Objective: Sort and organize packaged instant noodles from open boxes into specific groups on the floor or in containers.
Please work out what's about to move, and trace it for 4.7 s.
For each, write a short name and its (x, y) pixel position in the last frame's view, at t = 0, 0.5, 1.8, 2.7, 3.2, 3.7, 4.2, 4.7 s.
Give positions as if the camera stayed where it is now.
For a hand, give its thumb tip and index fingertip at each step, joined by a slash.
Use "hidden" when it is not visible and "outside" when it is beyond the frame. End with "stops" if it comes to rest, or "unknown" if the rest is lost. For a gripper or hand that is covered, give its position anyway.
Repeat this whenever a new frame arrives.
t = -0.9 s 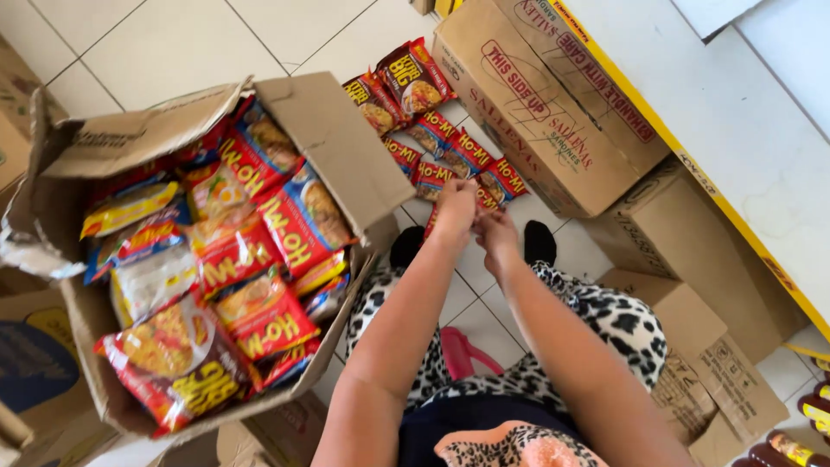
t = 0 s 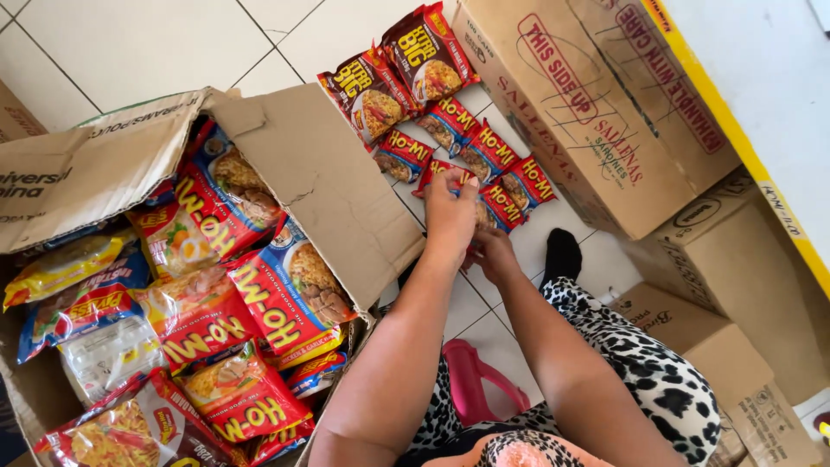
red and blue Ho-Mi noodle packet: (475, 213) (489, 196) (432, 158) (501, 246) (492, 431) outside outside outside
dark red Xtra Big noodle packet: (425, 58) (425, 58) (410, 41) (578, 195) (665, 308) (376, 379) (173, 294) (117, 230)
left hand: (475, 180)/(460, 173) (490, 188)/(472, 171) (424, 160)/(419, 146) (522, 222)/(475, 188) (530, 324)/(474, 273) outside/(149, 425) (21, 459)/outside (5, 466)/(2, 430)
right hand: (472, 235)/(475, 230) (522, 205)/(498, 180) (436, 54)/(431, 59) (556, 188)/(539, 175) (631, 335)/(678, 279) (343, 448)/(352, 380) (119, 326)/(130, 290) (57, 216)/(99, 195)

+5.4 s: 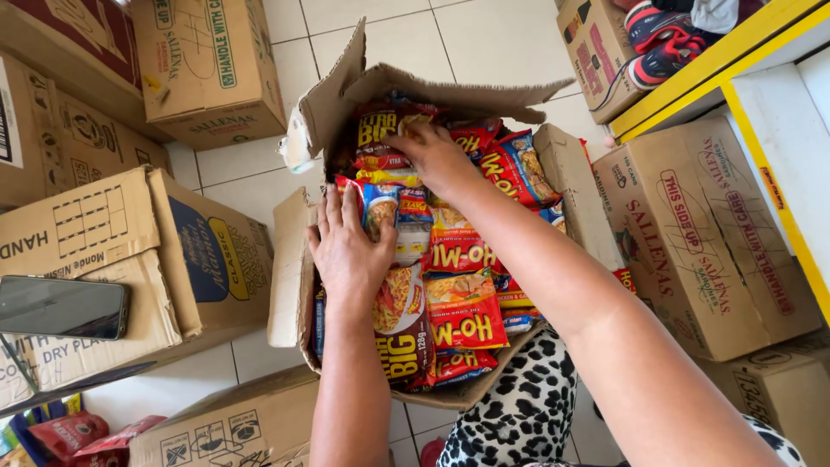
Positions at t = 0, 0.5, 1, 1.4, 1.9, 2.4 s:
red and blue Ho-Mi noodle packet: (368, 213) (372, 214) (360, 207) (362, 208) (352, 218) (367, 268)
dark red Xtra Big noodle packet: (393, 131) (387, 134) (383, 135) (385, 139) (381, 152) (381, 152)
left hand: (385, 222)/(343, 185) (392, 223)/(350, 189) (374, 218)/(350, 181) (371, 218)/(349, 185) (362, 220)/(338, 187) (605, 305)/(612, 276)
right hand: (414, 161)/(387, 139) (394, 169)/(378, 148) (391, 169)/(376, 148) (394, 168)/(376, 147) (489, 273)/(478, 247) (609, 300)/(615, 274)

